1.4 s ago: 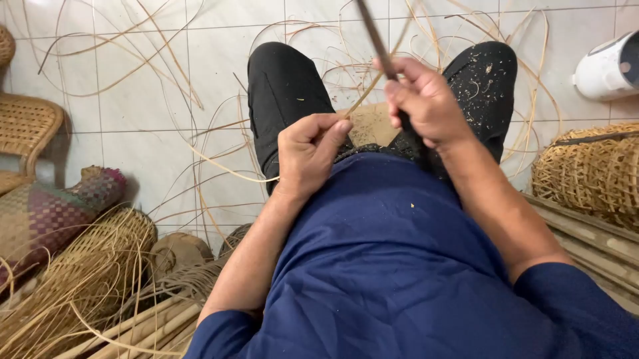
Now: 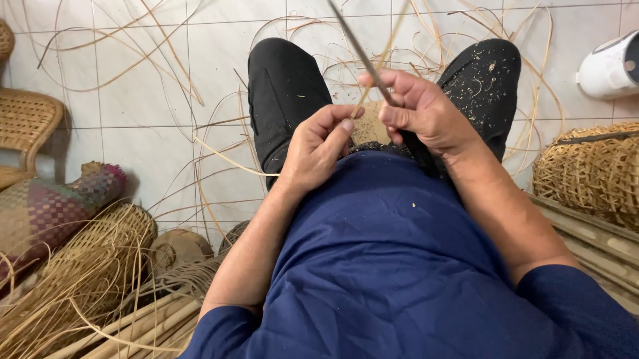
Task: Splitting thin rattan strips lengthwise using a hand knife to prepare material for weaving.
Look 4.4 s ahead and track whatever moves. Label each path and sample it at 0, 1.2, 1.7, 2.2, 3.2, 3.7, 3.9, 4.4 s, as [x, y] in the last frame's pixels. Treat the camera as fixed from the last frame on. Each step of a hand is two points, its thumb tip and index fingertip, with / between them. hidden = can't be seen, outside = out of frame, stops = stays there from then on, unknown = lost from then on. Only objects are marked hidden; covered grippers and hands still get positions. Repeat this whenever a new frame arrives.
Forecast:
black-handled knife: [384, 92] [373, 120] [369, 118] [404, 76] [364, 109] [362, 107] [373, 101] [358, 117]
thin rattan strip: [355, 111] [352, 120] [347, 124] [332, 137] [354, 102] [353, 108] [352, 103] [344, 106]
left hand: [349, 124]/[361, 117] [347, 130]/[349, 139] [338, 138]/[339, 144] [324, 161]/[327, 145] [358, 118]/[360, 119] [347, 117]/[351, 119] [347, 114]/[352, 117] [342, 113]/[343, 111]
right hand: [379, 115]/[361, 80] [381, 132]/[354, 99] [378, 133]/[352, 104] [413, 87]/[389, 56] [364, 123]/[348, 83] [367, 122]/[348, 98] [378, 115]/[352, 84] [365, 128]/[341, 96]

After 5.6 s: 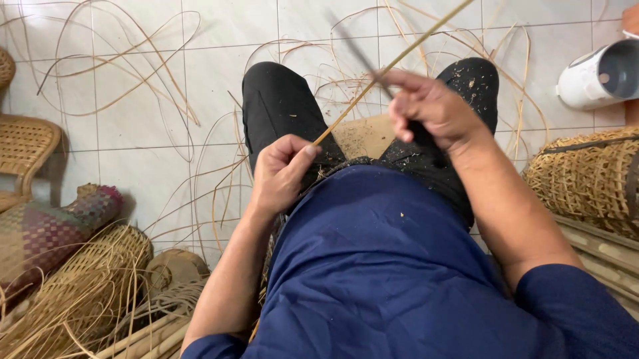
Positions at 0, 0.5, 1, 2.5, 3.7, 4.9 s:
black-handled knife: [389, 94] [369, 109] [355, 120] [348, 121] [354, 120] [374, 116]
thin rattan strip: [319, 141] [330, 124] [347, 112] [347, 106] [349, 109] [341, 114]
left hand: [314, 149]/[320, 152] [330, 153]/[331, 124] [340, 124]/[349, 124] [347, 125]/[350, 127] [346, 130]/[350, 123] [338, 119]/[341, 121]
right hand: [396, 103]/[378, 72] [374, 124]/[355, 91] [359, 133]/[343, 96] [348, 136]/[344, 102] [354, 137]/[351, 84] [385, 134]/[366, 98]

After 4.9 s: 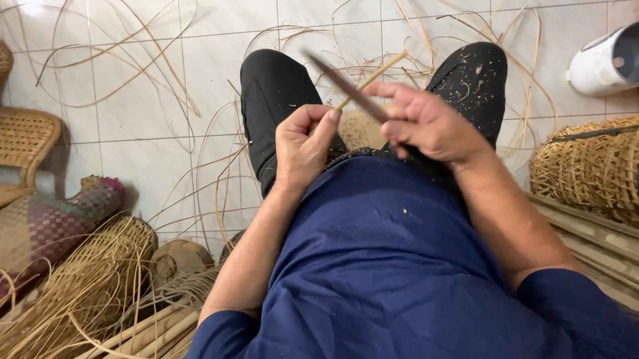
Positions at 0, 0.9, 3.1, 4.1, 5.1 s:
black-handled knife: [373, 110] [381, 96] [551, 65] [462, 71] [365, 120]
thin rattan strip: hidden hidden hidden [414, 90] [352, 107]
left hand: [337, 112]/[340, 115] [337, 122]/[339, 127] [10, 148]/[12, 138] [400, 105]/[409, 84] [349, 113]/[350, 119]
right hand: [385, 127]/[365, 91] [388, 111]/[372, 83] [574, 8]/outside [473, 55]/[445, 38] [376, 133]/[358, 97]

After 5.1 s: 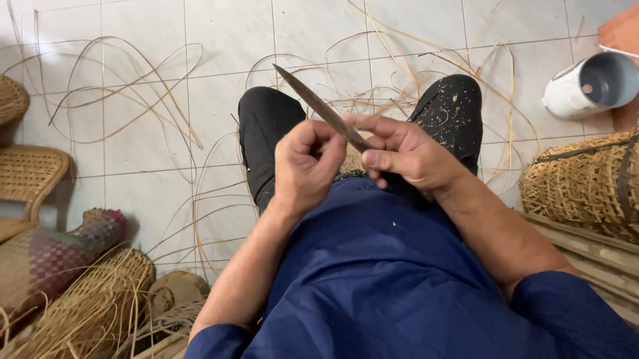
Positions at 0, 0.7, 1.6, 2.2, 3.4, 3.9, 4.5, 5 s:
black-handled knife: [357, 142] [394, 109] [399, 106] [387, 131] [458, 73] [460, 71] [370, 142] [402, 138]
thin rattan strip: [344, 130] [353, 129] [336, 142] [338, 124] [301, 73] [338, 157] [345, 150] [334, 146]
left hand: [342, 136]/[343, 141] [342, 140]/[343, 145] [327, 152]/[326, 157] [329, 134]/[327, 144] [288, 81]/[291, 83] [332, 168]/[334, 172] [340, 161]/[339, 170] [328, 159]/[330, 167]
right hand: [368, 153]/[349, 121] [406, 126]/[384, 93] [407, 118]/[386, 82] [402, 147]/[372, 105] [458, 57]/[447, 14] [467, 61]/[447, 22] [384, 149]/[363, 122] [412, 144]/[389, 134]

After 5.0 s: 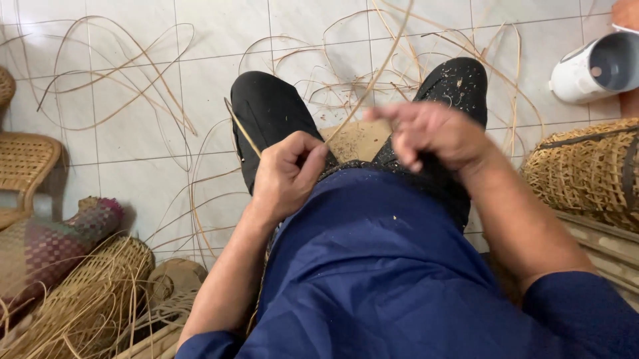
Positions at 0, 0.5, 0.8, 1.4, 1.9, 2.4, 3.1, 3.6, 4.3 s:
black-handled knife: [399, 130] [463, 84] [426, 131] [391, 124] [373, 121] [373, 112] [402, 131] [499, 57] [388, 118]
thin rattan strip: [329, 139] [318, 164] [316, 140] [334, 154] [352, 128] [334, 120] [319, 136] [308, 152] [334, 139]
left hand: [323, 152]/[325, 160] [309, 173]/[307, 183] [312, 151]/[313, 160] [326, 165]/[326, 173] [341, 137]/[336, 147] [326, 132]/[325, 140] [313, 149]/[313, 154] [301, 165]/[299, 173] [329, 149]/[329, 152]
right hand: [410, 136]/[387, 125] [469, 57]/[448, 31] [420, 132]/[397, 105] [398, 128]/[372, 98] [390, 137]/[360, 103] [386, 134]/[360, 103] [400, 140]/[372, 114] [509, 37]/[478, 8] [384, 123]/[362, 88]

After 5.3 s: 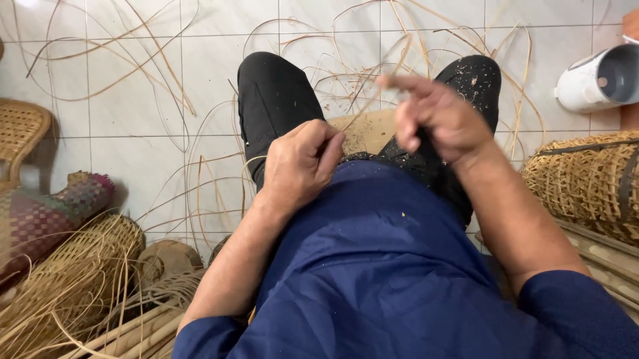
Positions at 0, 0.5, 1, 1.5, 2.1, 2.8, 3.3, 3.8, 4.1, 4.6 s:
black-handled knife: [411, 112] [372, 125] [383, 111] [365, 128] [492, 42] [487, 55] [451, 105] [370, 110] [422, 91] [362, 126]
thin rattan strip: [345, 129] [346, 135] [341, 135] [344, 128] [315, 142] [313, 135] [313, 101] [339, 119] [333, 140] [338, 136]
left hand: [339, 135]/[335, 141] [340, 141]/[337, 147] [337, 147]/[336, 148] [337, 138]/[338, 139] [308, 150]/[308, 155] [303, 145]/[305, 151] [310, 113]/[313, 115] [334, 129]/[336, 132] [327, 149]/[325, 155] [330, 146]/[327, 155]
right hand: [412, 105]/[393, 74] [377, 133]/[353, 100] [389, 119]/[367, 101] [371, 135]/[352, 117] [495, 31]/outside [482, 37]/[455, 7] [448, 92]/[436, 57] [374, 124]/[353, 96] [420, 91]/[397, 60] [373, 138]/[345, 110]

